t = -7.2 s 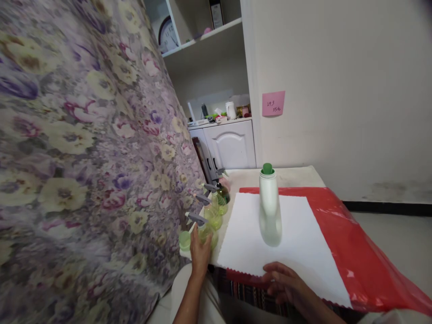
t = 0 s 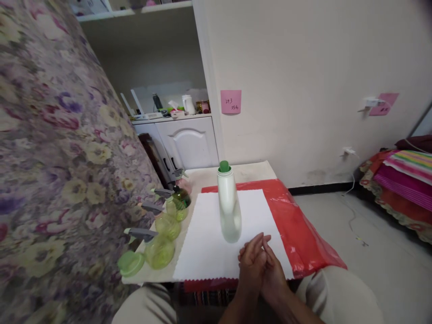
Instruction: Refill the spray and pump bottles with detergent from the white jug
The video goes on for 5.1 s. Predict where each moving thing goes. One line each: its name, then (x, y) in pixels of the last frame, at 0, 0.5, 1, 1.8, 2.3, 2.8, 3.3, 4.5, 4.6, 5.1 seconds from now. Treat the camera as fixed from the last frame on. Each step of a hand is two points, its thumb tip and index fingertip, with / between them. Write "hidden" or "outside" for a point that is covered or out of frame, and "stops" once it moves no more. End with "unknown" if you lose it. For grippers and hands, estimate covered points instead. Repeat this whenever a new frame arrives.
left hand: (265, 251)/(263, 235) (249, 246)/(257, 237) (269, 264)/(267, 246) unknown
right hand: (265, 239)/(252, 245) (255, 244)/(252, 239) (266, 233)/(260, 252) unknown

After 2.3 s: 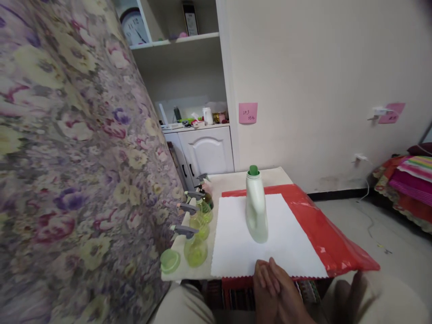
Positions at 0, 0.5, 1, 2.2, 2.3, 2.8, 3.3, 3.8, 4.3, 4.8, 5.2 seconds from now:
right hand: (270, 259)/(276, 288) (278, 257)/(251, 256) (292, 260)/(261, 259) (291, 285)/(289, 283) (290, 287)/(288, 286) (293, 278)/(288, 280) (295, 280)/(292, 279) (296, 277)/(292, 280) (294, 278)/(289, 281) (295, 280)/(293, 283) (295, 280)/(293, 283)

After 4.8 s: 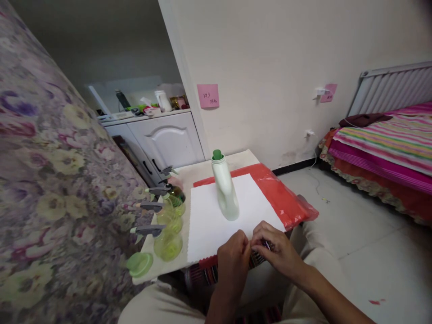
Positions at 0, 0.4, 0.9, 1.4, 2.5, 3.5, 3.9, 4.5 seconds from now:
left hand: (246, 243)/(247, 251) (245, 243)/(246, 252) (246, 244)/(249, 253) (251, 243)/(249, 254) (249, 250)/(246, 259) (247, 251)/(245, 258) (245, 254)/(245, 258) (251, 255)/(246, 262)
right hand: (255, 246)/(252, 249) (254, 246)/(252, 249) (259, 248)/(255, 252) (255, 247)/(254, 250) (253, 255)/(253, 252) stops

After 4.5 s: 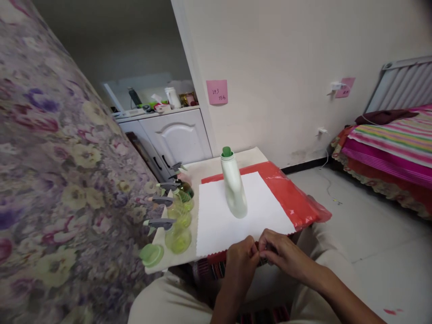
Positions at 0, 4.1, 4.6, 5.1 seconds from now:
left hand: (260, 252)/(255, 259) (226, 238)/(232, 234) unknown
right hand: (262, 253)/(264, 255) (241, 211)/(241, 202) unknown

